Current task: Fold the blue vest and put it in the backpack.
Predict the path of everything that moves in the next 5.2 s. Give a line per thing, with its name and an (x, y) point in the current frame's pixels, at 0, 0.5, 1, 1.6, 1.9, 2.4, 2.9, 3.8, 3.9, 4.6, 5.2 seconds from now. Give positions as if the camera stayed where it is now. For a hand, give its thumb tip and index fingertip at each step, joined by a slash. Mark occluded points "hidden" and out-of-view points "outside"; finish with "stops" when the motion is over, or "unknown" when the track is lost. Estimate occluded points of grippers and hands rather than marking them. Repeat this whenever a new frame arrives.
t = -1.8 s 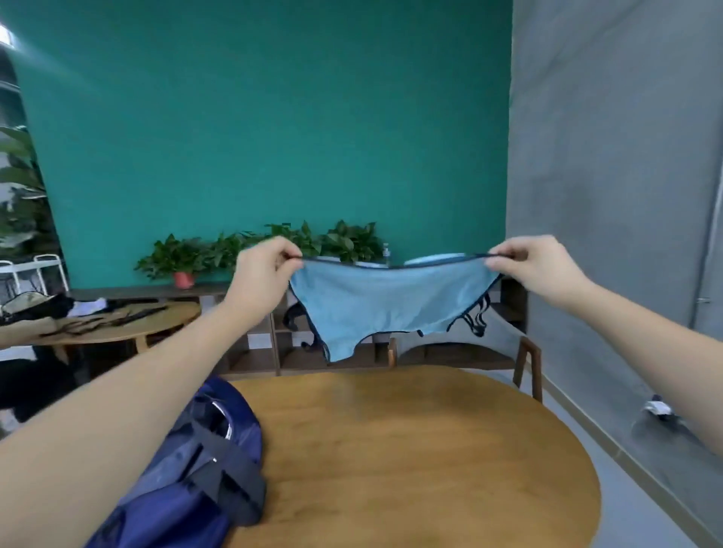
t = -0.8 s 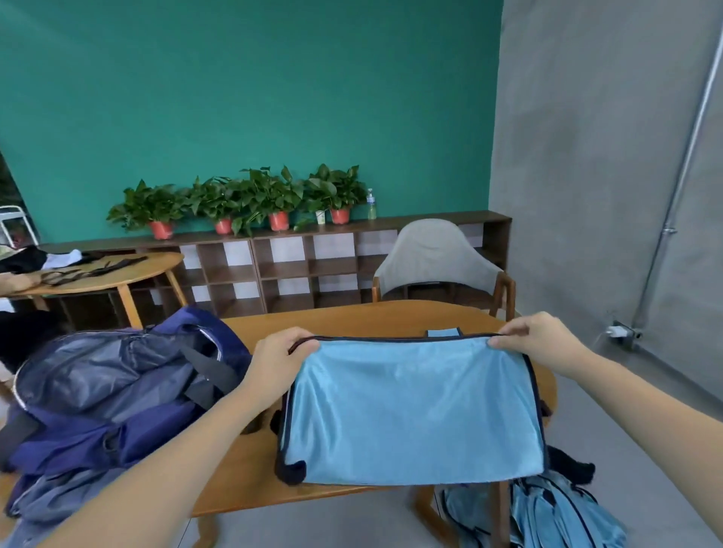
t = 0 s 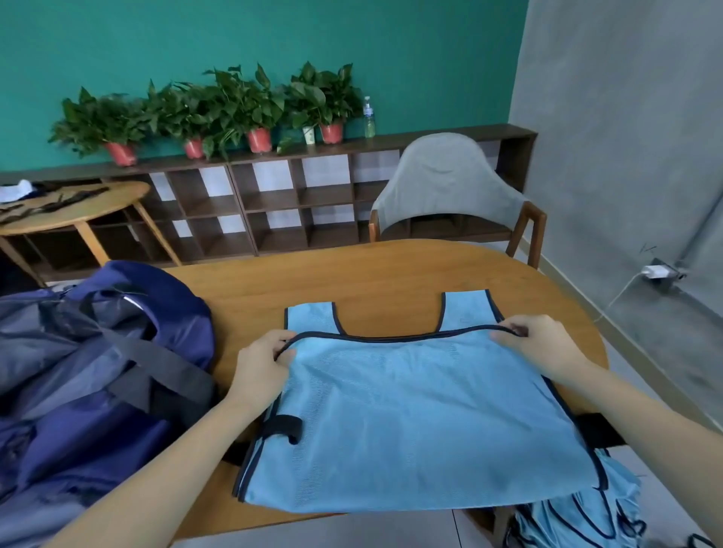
light blue vest with black trim: (416, 418) (406, 387) (408, 386) (402, 379) (391, 380) (399, 373) (387, 398) (368, 378) (367, 387) (382, 416) (401, 438)
left hand: (289, 351)/(297, 338) (293, 308)/(290, 301) (290, 306)/(293, 292) (376, 396)/(383, 373) (314, 376)/(286, 354) (365, 383)/(341, 349) (357, 333)/(334, 315) (346, 428)/(343, 421) (335, 459)/(334, 455) (312, 514)/(307, 503) (293, 376)/(296, 380)
right hand: (491, 334)/(498, 346) (477, 298)/(485, 300) (489, 283)/(493, 282) (424, 370)/(429, 343) (426, 374)/(435, 335) (425, 368)/(444, 329) (414, 363)/(426, 349) (434, 427)/(435, 392) (446, 442)/(445, 414) (494, 484)/(488, 477) (466, 374)/(466, 366)

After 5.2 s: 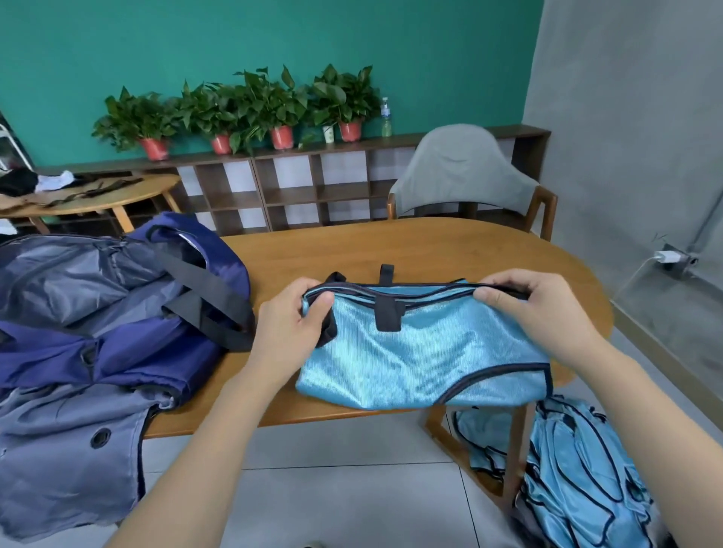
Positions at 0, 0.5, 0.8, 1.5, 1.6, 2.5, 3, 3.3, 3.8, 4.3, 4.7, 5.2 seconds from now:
light blue vest with black trim: (420, 345) (417, 359) (409, 345) (408, 344) (406, 341) (395, 343) (398, 338) (412, 336) (388, 323) (386, 329) (397, 338) (411, 328)
left hand: (327, 291)/(329, 295) (334, 312)/(336, 317) (332, 290)/(332, 292) (332, 288)/(312, 280) (337, 281)/(317, 278) (326, 268)/(320, 270) (372, 297)/(371, 293) (439, 354)/(410, 314) (359, 322)/(333, 288) (382, 412)/(377, 381) (376, 390)/(379, 383) (363, 306)/(362, 302)
right hand: (478, 291)/(478, 287) (463, 312)/(461, 312) (452, 289)/(453, 285) (450, 283)/(457, 277) (437, 284)/(440, 281) (379, 310)/(379, 299) (407, 320)/(401, 301) (414, 306)/(422, 285) (439, 324)/(446, 323) (434, 407)/(430, 371) (453, 386)/(454, 381) (452, 291)/(450, 281)

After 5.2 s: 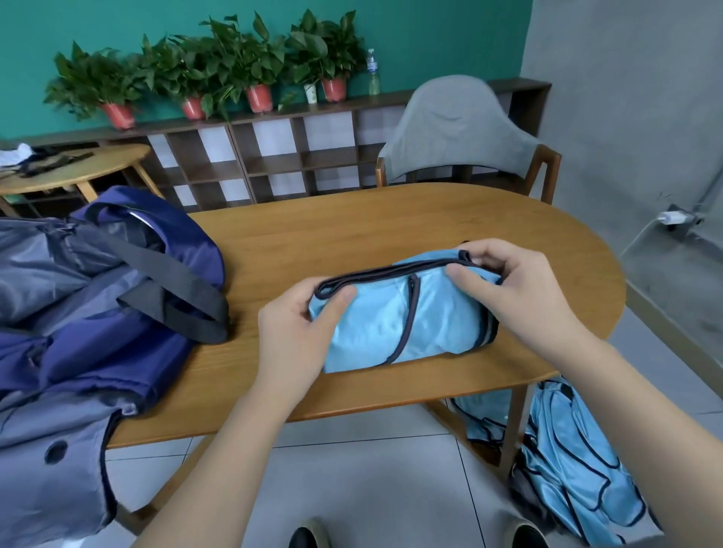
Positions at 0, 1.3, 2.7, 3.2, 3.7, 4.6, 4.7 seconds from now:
light blue vest with black trim: (404, 314) (393, 286) (388, 289) (389, 287) (396, 323) (401, 332) (404, 332)
left hand: (348, 291)/(347, 287) (437, 330)/(442, 311) (414, 314)/(415, 290) (413, 296)/(399, 282) (369, 321)/(371, 320) (382, 424)/(368, 368) (378, 399)/(368, 368)
right hand: (451, 270)/(449, 258) (441, 252)/(448, 241) (447, 284)/(453, 293) (459, 265)/(457, 268) (419, 291)/(412, 260) (432, 396)/(426, 378) (440, 383)/(433, 372)

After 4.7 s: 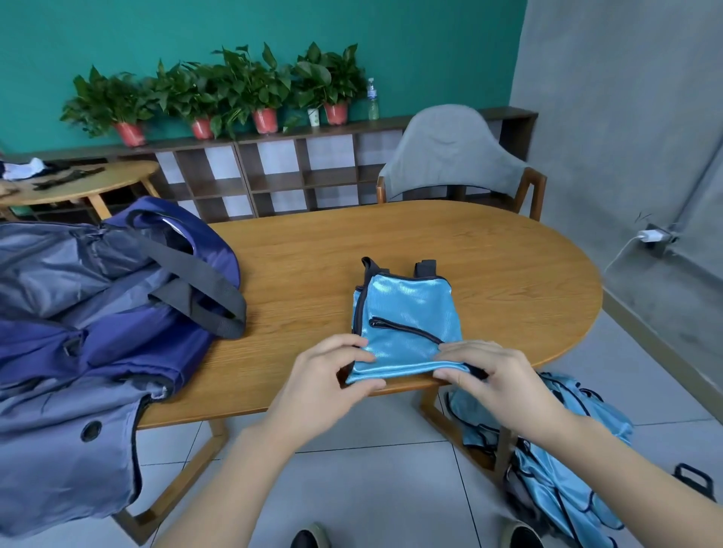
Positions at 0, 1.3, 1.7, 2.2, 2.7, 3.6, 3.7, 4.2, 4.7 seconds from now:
light blue vest with black trim: (407, 325) (414, 312) (411, 319) (415, 319) (414, 319) (306, 320) (258, 319) (71, 282) (123, 258)
left hand: (384, 384)/(375, 359) (386, 302)/(387, 312) (420, 321)/(402, 343) (417, 325)/(412, 298) (396, 315)/(403, 305) (273, 317)/(281, 298) (221, 316)/(227, 296) (21, 271)/(31, 267) (104, 269)/(101, 252)
right hand: (439, 368)/(433, 361) (447, 275)/(452, 275) (425, 310)/(443, 295) (428, 320)/(427, 308) (436, 301)/(438, 279) (342, 322)/(331, 301) (292, 317)/(279, 294) (106, 280)/(99, 263) (131, 266)/(140, 244)

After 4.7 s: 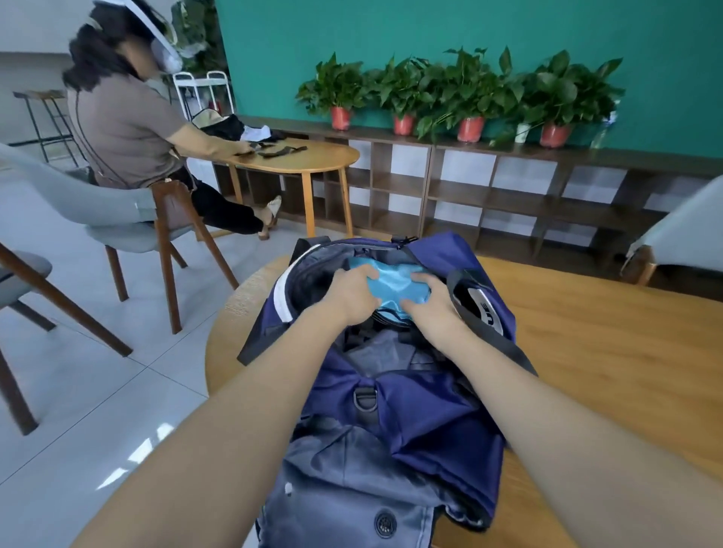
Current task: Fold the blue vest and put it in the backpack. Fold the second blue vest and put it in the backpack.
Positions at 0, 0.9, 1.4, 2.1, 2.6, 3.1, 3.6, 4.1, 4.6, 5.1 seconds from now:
left hand: (379, 298)/(373, 275) (370, 304)/(359, 281) (429, 357)/(407, 327) outside outside outside outside outside unknown
right hand: (403, 304)/(412, 279) (397, 327)/(415, 299) (478, 429)/(475, 376) outside outside outside outside outside unknown

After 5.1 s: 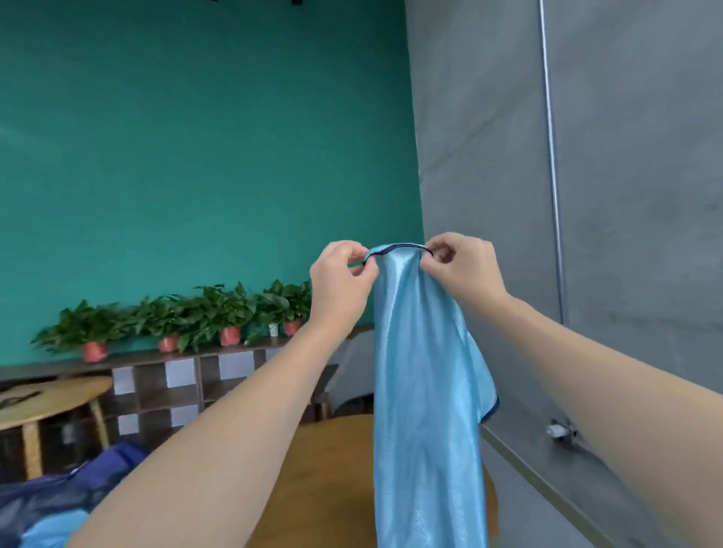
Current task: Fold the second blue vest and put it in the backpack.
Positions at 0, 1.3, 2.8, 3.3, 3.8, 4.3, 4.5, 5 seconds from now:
light blue vest with black trim: (427, 407) (301, 506) (318, 512) (316, 514) (311, 499) (296, 410) (301, 364) (318, 401)
left hand: (367, 261)/(370, 261) (293, 533)/(289, 534) outside (320, 407)/(307, 388) (259, 369)/(267, 365) (225, 274)/(236, 272) (212, 242)/(224, 241) (220, 267)/(230, 266)
right hand: (428, 259)/(426, 259) (351, 500)/(342, 501) (349, 359)/(340, 356) (308, 400)/(310, 399) (339, 390)/(338, 392) (330, 275)/(327, 276) (329, 233)/(326, 232) (343, 253)/(343, 253)

